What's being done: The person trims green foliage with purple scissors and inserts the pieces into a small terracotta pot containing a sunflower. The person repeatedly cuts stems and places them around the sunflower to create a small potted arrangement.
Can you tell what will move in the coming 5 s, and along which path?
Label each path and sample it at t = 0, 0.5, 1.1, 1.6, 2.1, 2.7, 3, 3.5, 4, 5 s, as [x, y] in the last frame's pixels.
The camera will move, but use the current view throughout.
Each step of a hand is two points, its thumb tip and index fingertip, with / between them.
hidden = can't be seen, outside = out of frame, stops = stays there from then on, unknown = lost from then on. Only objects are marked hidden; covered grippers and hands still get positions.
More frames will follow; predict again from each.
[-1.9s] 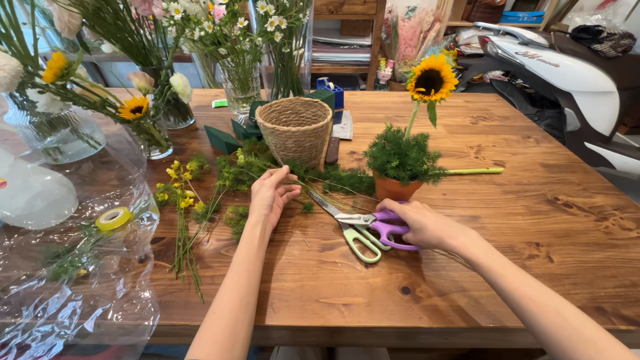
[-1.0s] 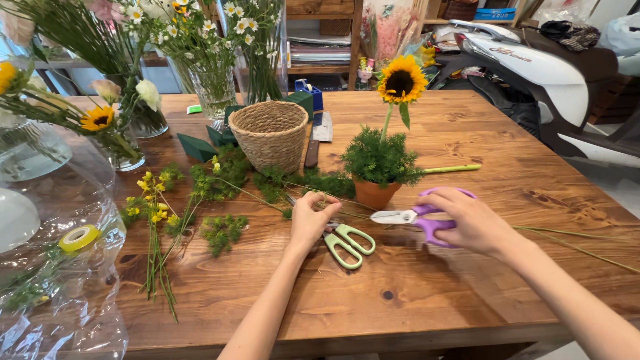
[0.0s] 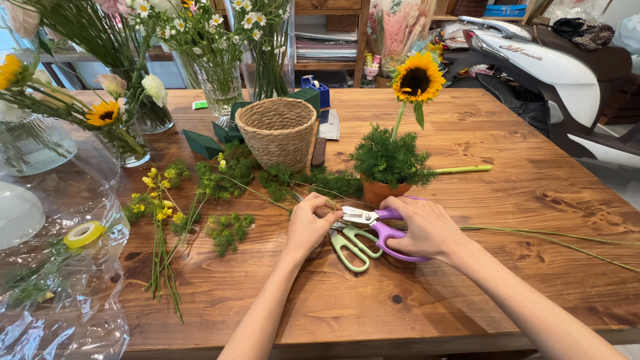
purple-handled scissors: [383, 226] [382, 225] [371, 231] stops
small green foliage sprig: [327, 206] [326, 208] [363, 200] [369, 201] [345, 156] [354, 142] [359, 151] [361, 155] [365, 154] [391, 169]
left hand: [338, 214]/[339, 208] [339, 211]/[337, 207] [364, 201]/[363, 198] [369, 204]/[368, 201] [348, 160]/[347, 159] [356, 144]/[355, 143] [360, 153]/[359, 151] [362, 154]/[361, 153] [365, 153]/[365, 152] [391, 167]/[389, 166]
right hand: [390, 242]/[382, 211] [388, 240]/[380, 211] [370, 215]/[365, 202] [372, 209]/[366, 204] [364, 198]/[352, 173] [366, 192]/[358, 159] [363, 193]/[368, 159] [361, 191]/[362, 162] [363, 188]/[371, 159] [402, 173]/[405, 172]

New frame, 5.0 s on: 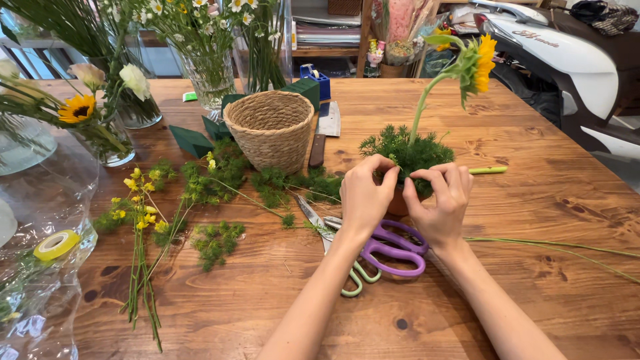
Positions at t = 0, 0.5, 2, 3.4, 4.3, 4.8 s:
purple-handled scissors: [380, 242] [380, 242] [380, 242] [375, 241] [372, 239] [365, 224]
long thin green stem: [520, 244] [520, 244] [520, 244] [520, 244] [520, 244] [482, 244]
left hand: [397, 170]/[395, 169] [401, 170]/[399, 170] [396, 173]/[397, 172] [379, 170]/[379, 162] [315, 240]/[319, 222] [292, 206]/[293, 199]
right hand: [409, 178]/[413, 177] [406, 180]/[409, 178] [405, 183]/[406, 178] [369, 250]/[374, 245] [381, 253]/[367, 225] [371, 242]/[360, 211]

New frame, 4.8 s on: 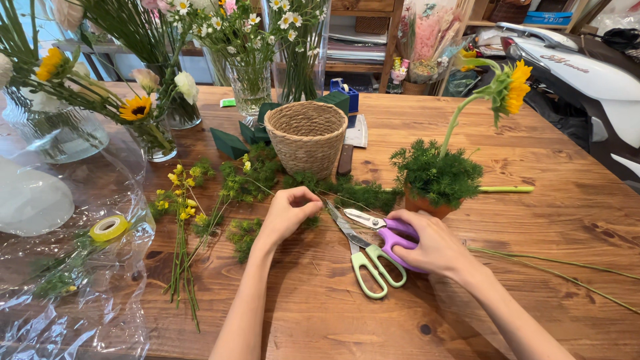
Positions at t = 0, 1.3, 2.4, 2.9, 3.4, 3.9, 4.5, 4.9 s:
purple-handled scissors: [392, 232] [369, 238] [376, 237] stops
long thin green stem: [510, 258] [497, 256] [510, 256] stops
small green foliage sprig: [312, 217] [320, 220] [348, 213] [353, 207] [348, 210] [348, 205] [356, 210] [354, 208]
left hand: [322, 209]/[323, 203] [323, 215]/[325, 209] [349, 215]/[351, 211] [351, 207]/[352, 204] [346, 205]/[349, 210] [343, 200]/[344, 203] [356, 209]/[354, 208] [353, 206]/[350, 206]
right hand: [397, 250]/[386, 219] [374, 250]/[370, 221] [347, 220]/[347, 213] [353, 212]/[350, 207] [350, 221]/[351, 221] [356, 219]/[359, 206] [359, 217]/[356, 216] [356, 218]/[356, 213]

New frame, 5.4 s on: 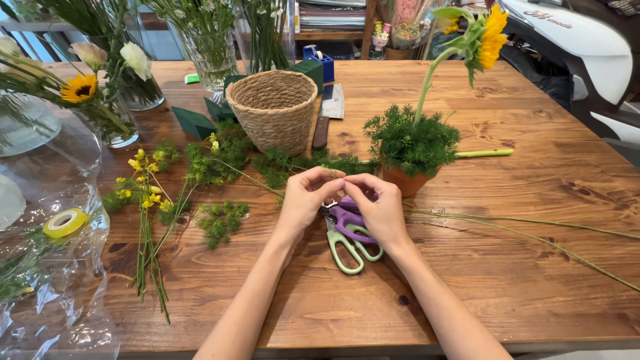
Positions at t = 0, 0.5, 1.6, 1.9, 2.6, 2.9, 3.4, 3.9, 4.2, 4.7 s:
small green foliage sprig: [342, 177] [382, 153] [397, 150] stops
left hand: [347, 183]/[344, 174] [383, 154]/[384, 151] [400, 151]/[396, 150] stops
right hand: [342, 184]/[338, 180] [362, 184]/[355, 180] [368, 196]/[361, 197] [368, 197]/[361, 201] [368, 199]/[361, 203] [368, 199]/[362, 204] [367, 200]/[364, 209] [368, 198]/[366, 211] [366, 195]/[364, 211] [369, 200]/[368, 212]

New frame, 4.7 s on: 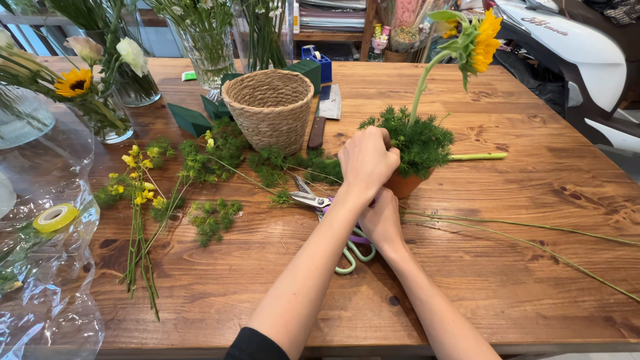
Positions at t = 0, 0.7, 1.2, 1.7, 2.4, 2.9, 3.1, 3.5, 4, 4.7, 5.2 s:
purple-handled scissors: [329, 205] [329, 205] [329, 205] [329, 205] [329, 205] [329, 205] [329, 205] [332, 210] [342, 209] [346, 209] [342, 226]
terracotta pot with sunflower and foliage: [409, 151] [409, 151] [407, 150] [406, 150] [401, 148] [396, 147] stops
left hand: [392, 152]/[389, 153] [393, 152]/[390, 153] [388, 154]/[387, 153] [362, 176]/[363, 161] [375, 139]/[358, 133] [343, 139]/[345, 136] [311, 141]/[309, 132] [273, 164]/[278, 156] [284, 200]/[287, 196] [285, 193]/[286, 192] [284, 184]/[286, 183]
right hand: [362, 199]/[362, 211] [360, 198]/[361, 212] [361, 193]/[357, 197] [444, 179]/[461, 152] [399, 189]/[409, 177] [377, 188]/[405, 173] [375, 191]/[398, 179] [355, 219]/[352, 195] [362, 223]/[345, 190] [355, 225]/[347, 192] [349, 236]/[340, 205]

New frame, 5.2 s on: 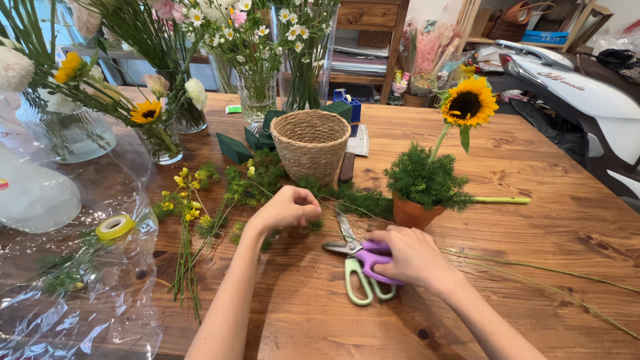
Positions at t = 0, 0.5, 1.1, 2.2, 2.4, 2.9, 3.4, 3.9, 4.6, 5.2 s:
small green foliage sprig: [315, 223] [354, 219] [361, 216] [386, 214] [387, 214] [409, 212] [454, 201] [441, 197] stops
left hand: [319, 213]/[319, 212] [354, 218]/[354, 218] [366, 211]/[366, 208] [388, 220]/[387, 207] [387, 218]/[387, 210] [399, 214]/[401, 206] [411, 225]/[415, 221] stops
right hand: [377, 267]/[368, 237] [359, 226]/[354, 228] [363, 218]/[358, 222] [385, 222]/[380, 216] [383, 223]/[380, 218] [412, 216]/[411, 208] [458, 204]/[460, 201] [444, 202]/[445, 197] [445, 204]/[444, 197] [444, 201]/[440, 195]

